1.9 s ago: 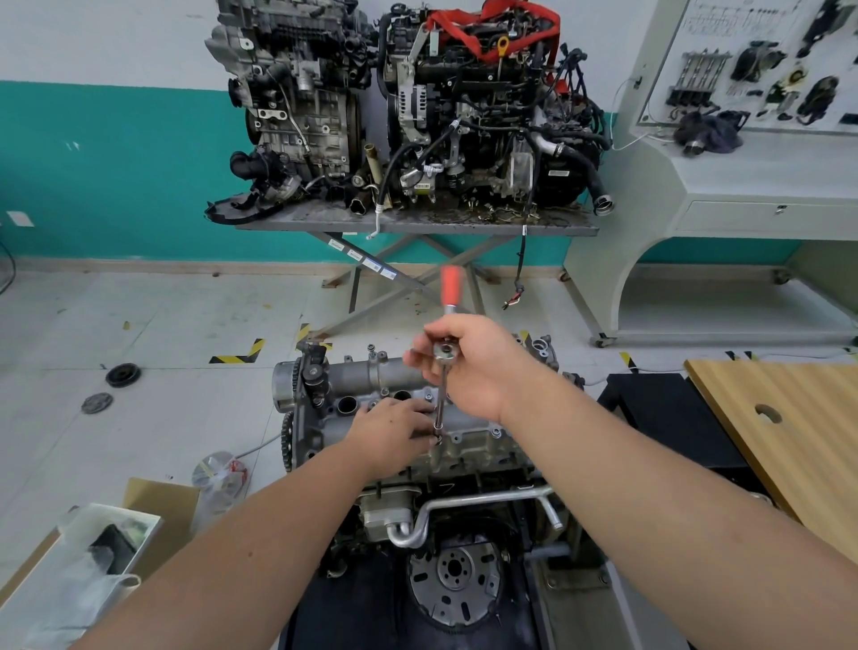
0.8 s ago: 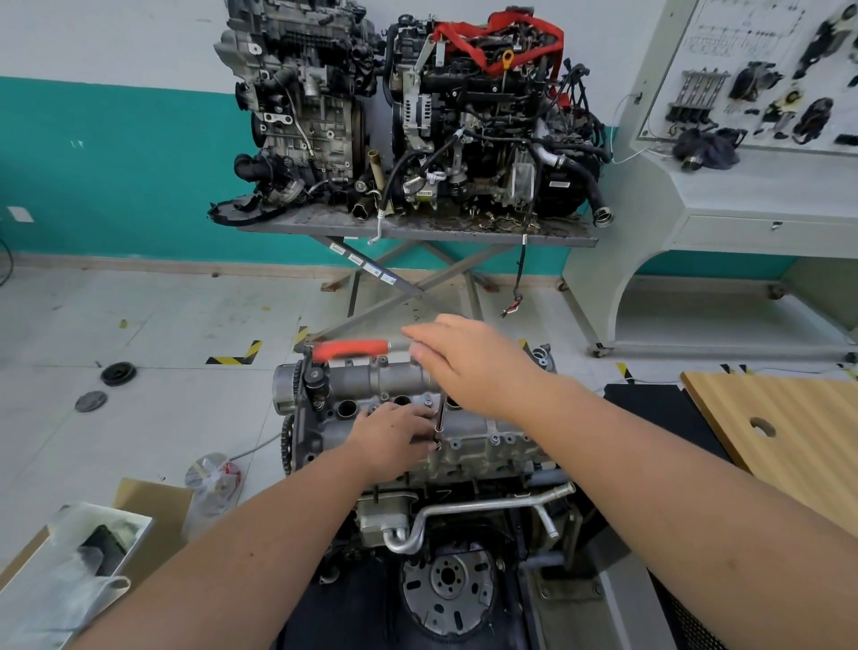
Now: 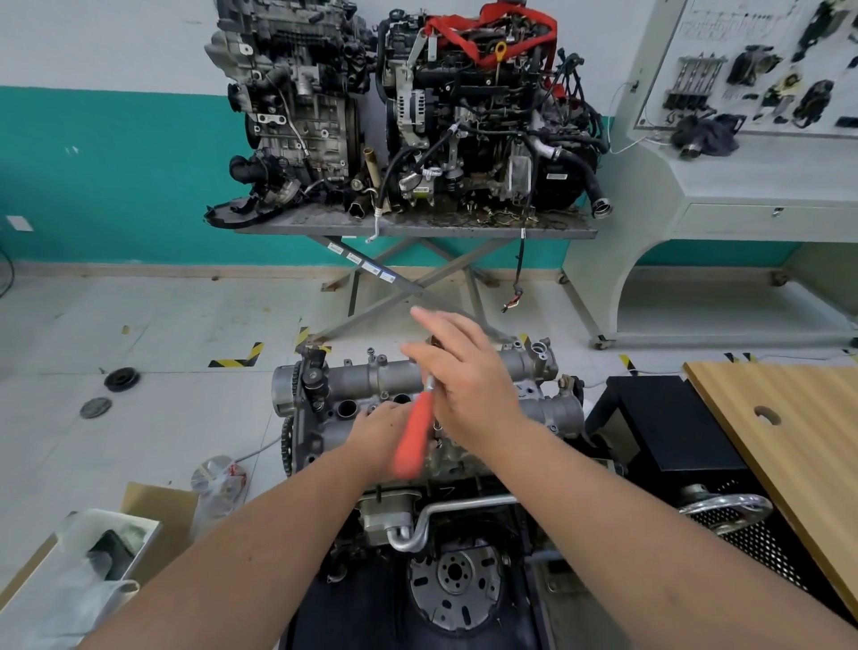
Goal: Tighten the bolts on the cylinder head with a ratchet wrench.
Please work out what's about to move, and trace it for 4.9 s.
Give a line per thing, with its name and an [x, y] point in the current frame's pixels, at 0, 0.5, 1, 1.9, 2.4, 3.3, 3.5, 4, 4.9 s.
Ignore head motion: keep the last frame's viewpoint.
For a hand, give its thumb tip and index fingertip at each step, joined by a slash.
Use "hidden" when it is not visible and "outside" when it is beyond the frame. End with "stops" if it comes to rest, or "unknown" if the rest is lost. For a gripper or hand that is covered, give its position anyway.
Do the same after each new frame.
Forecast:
ratchet wrench with red handle and extension: [426, 398] [374, 364] [508, 344] [399, 387] [396, 320] [388, 384] [389, 381] [461, 315] [389, 384]
right hand: [429, 356]/[407, 340] [404, 353]/[390, 326] [440, 318]/[439, 325] [415, 376]/[399, 328] [415, 329]/[421, 353] [416, 363]/[401, 330] [406, 371]/[396, 326] [420, 336]/[414, 345] [410, 365]/[396, 338]

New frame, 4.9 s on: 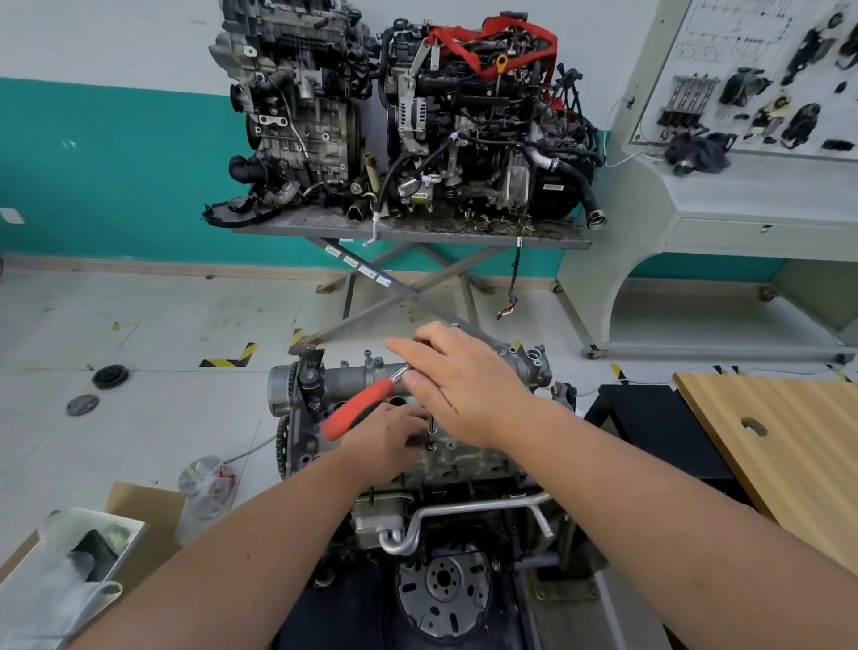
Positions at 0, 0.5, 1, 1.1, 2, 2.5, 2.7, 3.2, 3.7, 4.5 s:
ratchet wrench with red handle and extension: [387, 385] [449, 314] [409, 407] [389, 402] [503, 353] [426, 409] [402, 412] [381, 336] [466, 397] [490, 371]
left hand: [423, 445]/[430, 434] [430, 449]/[435, 440] [430, 450]/[423, 424] [426, 446]/[428, 410] [433, 447]/[436, 438] [416, 430]/[416, 416] unknown
right hand: [409, 366]/[395, 339] [421, 342]/[420, 344] [418, 367]/[390, 343] [406, 379]/[383, 338] [436, 340]/[434, 344] [423, 374]/[393, 352] [415, 388]/[378, 357] [401, 340]/[413, 367] [419, 355]/[409, 330] [431, 342]/[418, 334]

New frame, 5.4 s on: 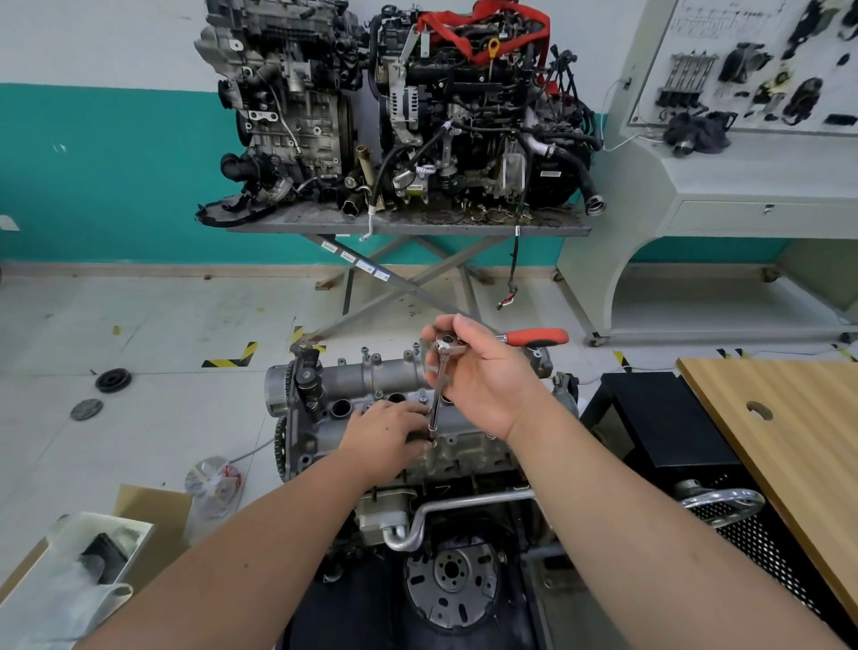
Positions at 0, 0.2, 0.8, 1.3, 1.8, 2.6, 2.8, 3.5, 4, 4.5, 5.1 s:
ratchet wrench with red handle and extension: [507, 338] [488, 369] [414, 313] [430, 305] [416, 307] [413, 310] [417, 304] [450, 394] [364, 348] [400, 309] [457, 306]
left hand: [431, 443]/[434, 434] [431, 442]/[436, 436] [430, 443]/[436, 434] [429, 442]/[431, 439] [429, 442]/[425, 442] [430, 442]/[434, 433] [431, 443]/[435, 431] [426, 441]/[427, 438] [430, 445]/[424, 437] [431, 446]/[428, 445] [434, 422]/[440, 414]
right hand: [452, 318]/[436, 320] [434, 331]/[412, 338] [417, 348]/[408, 355] [409, 323]/[413, 325] [403, 323]/[410, 324] [426, 338]/[399, 329] [420, 337]/[404, 321] [417, 362]/[402, 344] [388, 341]/[404, 348] [400, 322]/[396, 337] [424, 330]/[428, 328]

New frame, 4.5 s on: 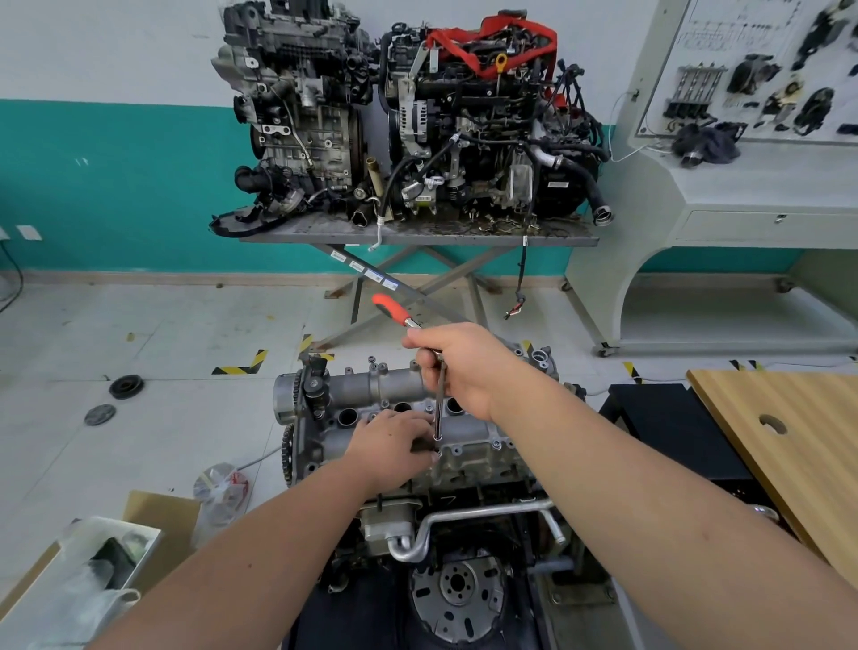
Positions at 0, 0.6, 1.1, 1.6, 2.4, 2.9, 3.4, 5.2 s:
ratchet wrench with red handle and extension: [406, 320] [462, 317] [518, 348] [476, 395] [429, 315] [503, 386] [428, 398] [380, 368]
left hand: [436, 456]/[433, 455] [439, 432]/[445, 424] [511, 403]/[521, 341] [501, 384]/[468, 379] [446, 340]/[456, 360] [500, 379]/[466, 367] [453, 348]/[475, 343] [420, 320]/[466, 336]
right hand: [406, 333]/[401, 348] [429, 341]/[433, 339] [445, 379]/[445, 364] unknown

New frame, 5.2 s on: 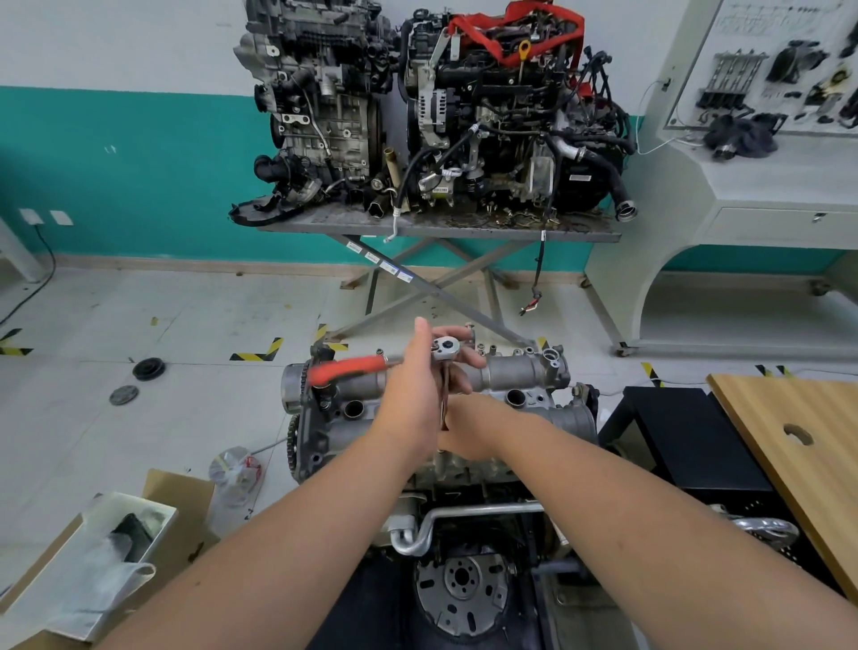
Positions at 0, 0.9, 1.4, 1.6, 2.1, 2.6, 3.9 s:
ratchet wrench with red handle and extension: [385, 362] [514, 346] [474, 391] [451, 369] [397, 319] [491, 333] [443, 311]
left hand: [426, 315]/[472, 333] [499, 348]/[468, 366] [491, 366]/[450, 368] unknown
right hand: [428, 435]/[441, 451] [429, 437]/[441, 469] [423, 419]/[420, 447] unknown

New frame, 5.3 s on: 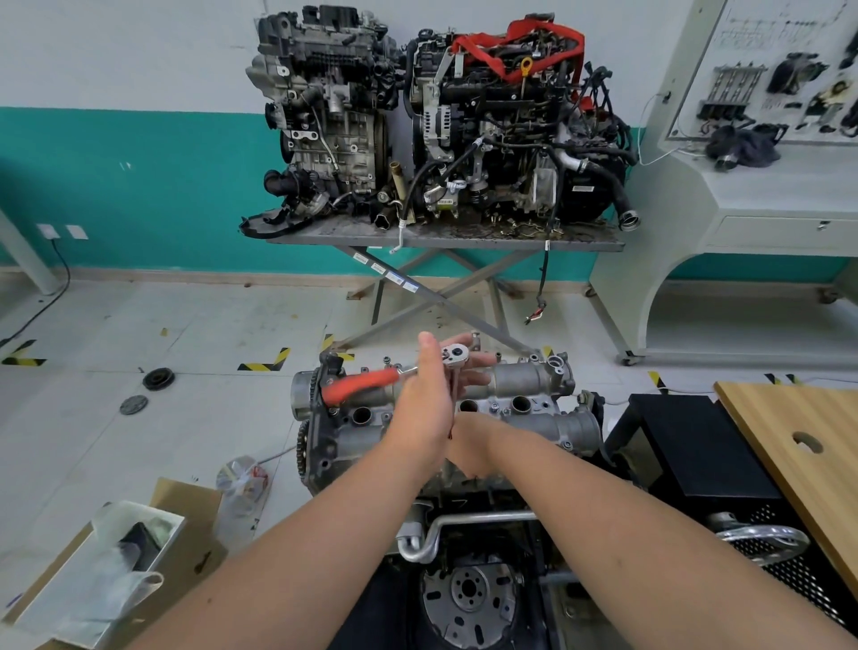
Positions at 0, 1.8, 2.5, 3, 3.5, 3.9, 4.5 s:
ratchet wrench with red handle and extension: [398, 374] [400, 372] [511, 344] [515, 411] [397, 379] [434, 322] [517, 407]
left hand: [429, 332]/[476, 339] [434, 323]/[481, 334] [496, 345]/[476, 371] [522, 380]/[472, 385] [431, 331]/[474, 339] [456, 320]/[471, 346] [509, 387]/[473, 385]
right hand: [442, 448]/[446, 453] [443, 456]/[451, 476] [438, 440]/[454, 474] unknown

